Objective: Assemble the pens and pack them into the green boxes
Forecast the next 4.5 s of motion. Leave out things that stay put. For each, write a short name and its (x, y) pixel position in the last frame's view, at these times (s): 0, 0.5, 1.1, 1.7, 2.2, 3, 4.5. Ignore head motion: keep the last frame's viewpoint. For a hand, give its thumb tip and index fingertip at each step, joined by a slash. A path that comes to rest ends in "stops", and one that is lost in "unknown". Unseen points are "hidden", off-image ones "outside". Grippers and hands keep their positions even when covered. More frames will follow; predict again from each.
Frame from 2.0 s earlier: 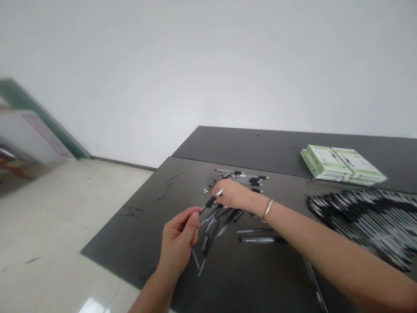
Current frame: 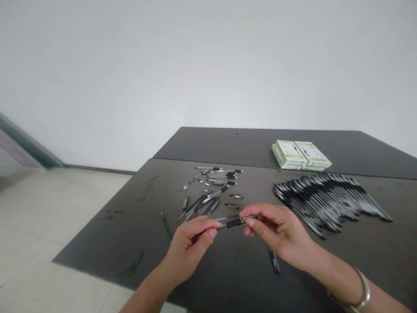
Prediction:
clear pen with black grip: (225, 225) (223, 223) (251, 212) (309, 233) hidden hidden hidden
left hand: (215, 230)/(224, 229) (212, 227)/(220, 227) (217, 222)/(228, 214) (194, 207)/(200, 203) (193, 201)/(199, 198) (198, 200)/(203, 198) (194, 199)/(200, 198)
right hand: (247, 222)/(240, 217) (245, 217)/(241, 215) (279, 197)/(274, 199) (288, 210)/(284, 202) (227, 189)/(221, 190) (221, 191)/(218, 190) (262, 190)/(253, 185)

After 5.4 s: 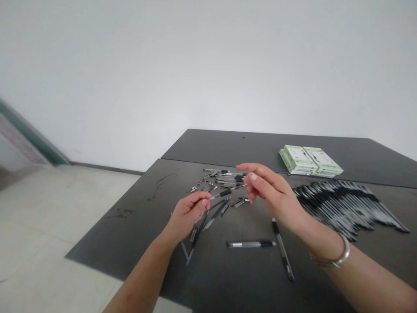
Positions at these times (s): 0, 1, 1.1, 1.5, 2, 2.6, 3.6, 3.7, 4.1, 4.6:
clear pen with black grip: (217, 196) (181, 191) (181, 191) (183, 192) (184, 192) (218, 207) (243, 223) (239, 219) (239, 223) (233, 229)
small silver pen tip: hidden hidden hidden hidden hidden (263, 195) (265, 215) (265, 212) (264, 218) (256, 229)
left hand: (208, 201)/(213, 201) (174, 200)/(177, 198) (174, 200)/(177, 197) (177, 200)/(180, 197) (177, 202)/(179, 199) (206, 217)/(210, 213) (220, 227)/(231, 224) (219, 226)/(229, 224) (218, 227)/(228, 223) (211, 232)/(224, 228)
right hand: (241, 180)/(232, 175) (206, 195)/(203, 196) (211, 189)/(208, 189) (202, 188)/(199, 189) (197, 193)/(196, 193) (267, 194)/(259, 193) (268, 212)/(271, 226) (273, 213)/(272, 226) (268, 217)/(270, 229) (253, 229)/(268, 249)

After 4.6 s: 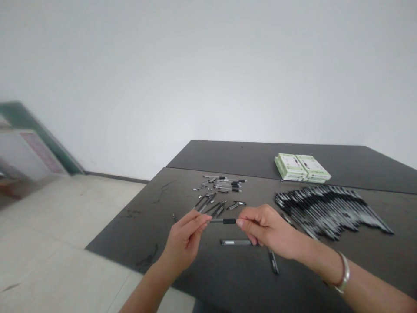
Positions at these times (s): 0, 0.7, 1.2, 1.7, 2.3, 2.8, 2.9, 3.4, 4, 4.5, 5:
clear pen with black grip: (220, 221) (176, 199) (195, 205) (240, 220) (256, 224) (257, 225) (258, 226) (262, 229) (278, 232) (331, 232) (336, 244)
clear pen cap with black clip: hidden hidden (220, 179) (294, 210) (306, 224) (325, 230) (323, 228) (327, 232) hidden hidden hidden
left hand: (203, 224)/(214, 221) (165, 207)/(169, 205) (181, 210)/(186, 208) (223, 223)/(233, 221) (240, 225)/(249, 225) (245, 225)/(254, 226) (245, 225)/(255, 226) (246, 227)/(256, 229) (268, 224)/(273, 234) (286, 187)/(291, 186) (277, 178)/(281, 170)
right hand: (236, 221)/(248, 238) (206, 194)/(204, 196) (219, 184)/(217, 185) (293, 212)/(278, 207) (309, 225)/(299, 219) (317, 239)/(305, 231) (322, 241)/(303, 226) (330, 243)/(308, 233) (312, 233)/(303, 235) (314, 196)/(322, 205) (283, 167)/(294, 162)

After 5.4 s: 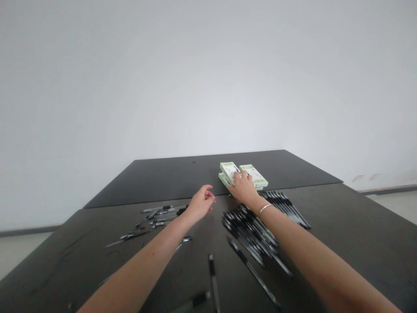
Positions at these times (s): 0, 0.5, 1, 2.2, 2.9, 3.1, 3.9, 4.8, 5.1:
clear pen with black grip: (253, 271) hidden hidden (243, 258) (244, 271) (224, 286) hidden hidden hidden
green and white pen box: (231, 172) (205, 257) (189, 295) outside (196, 312) (195, 308) (191, 306) stops
clear pen with black grip: hidden hidden hidden hidden hidden hidden (247, 247) (242, 235) (267, 244)
clear pen with black grip: hidden hidden hidden hidden hidden hidden (242, 251) (240, 240) (258, 253)
left hand: (214, 197)/(214, 188) (199, 252)/(201, 228) outside/(172, 244) outside/(190, 276) outside/(195, 275) outside/(193, 273) outside/(189, 273) outside/(187, 273) outside/(190, 274)
right hand: (233, 184)/(235, 175) (216, 275)/(228, 228) outside/(196, 282) (241, 266)/(243, 264) (243, 291)/(255, 246) (234, 303)/(228, 268) (259, 251)/(258, 250) (247, 257)/(249, 259) (238, 292)/(244, 281)

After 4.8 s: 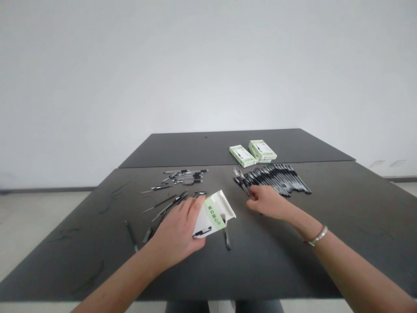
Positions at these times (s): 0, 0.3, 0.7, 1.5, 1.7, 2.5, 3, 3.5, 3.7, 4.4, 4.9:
clear pen with black grip: (269, 205) (269, 205) (269, 205) hidden hidden hidden hidden (263, 197) (259, 199) hidden hidden
clear pen with black grip: (248, 187) (268, 177) (241, 197) hidden hidden hidden hidden hidden hidden hidden hidden
clear pen with black grip: (246, 190) (261, 183) (234, 198) (263, 186) (245, 192) hidden hidden hidden hidden hidden hidden
left hand: (198, 229)/(207, 199) (199, 231)/(209, 200) (200, 231)/(210, 200) (200, 231)/(208, 200) (200, 231)/(208, 199) (201, 231)/(208, 200) (201, 229)/(209, 202) (204, 227)/(214, 202) (206, 227)/(215, 202) (204, 228)/(215, 201) (201, 228)/(210, 201)
right hand: (251, 200)/(252, 202) (244, 200)/(248, 198) (221, 217)/(224, 217) (245, 189)/(236, 199) (231, 199)/(227, 201) (244, 191)/(235, 187) (263, 195)/(263, 196) (264, 189)/(267, 186) (259, 192)/(271, 179) (241, 206)/(231, 203) (243, 193)/(247, 194)

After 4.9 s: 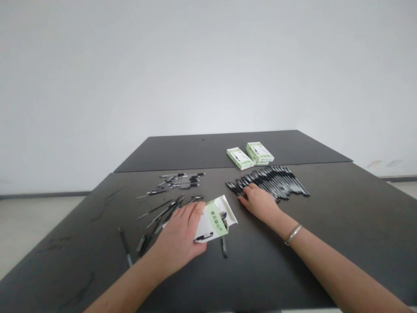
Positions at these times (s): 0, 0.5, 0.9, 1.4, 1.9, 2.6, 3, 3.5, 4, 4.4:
green and white pen box: (210, 223) (211, 222) (212, 224) (210, 224) (206, 221) (210, 225) (208, 225) (212, 232) (208, 224) (209, 222)
clear pen with black grip: (246, 193) (265, 180) (241, 200) hidden hidden hidden hidden hidden hidden hidden
clear pen with black grip: (238, 194) (238, 194) (238, 194) (238, 194) (237, 197) (245, 199) (254, 200) (232, 206) hidden hidden
left hand: (198, 234)/(207, 206) (199, 235)/(208, 205) (201, 235)/(210, 205) (198, 236)/(206, 207) (196, 234)/(203, 204) (199, 236)/(205, 205) (205, 244)/(203, 204) (208, 251)/(211, 210) (201, 238)/(203, 205) (199, 236)/(204, 205)
right hand: (241, 197)/(245, 197) (253, 183)/(252, 187) (232, 206)/(243, 184) (241, 197)/(232, 196) (240, 198)/(242, 201) (240, 204)/(254, 183) (252, 205)/(271, 186) (230, 212)/(233, 203) (255, 184)/(253, 184) (248, 194)/(250, 197)

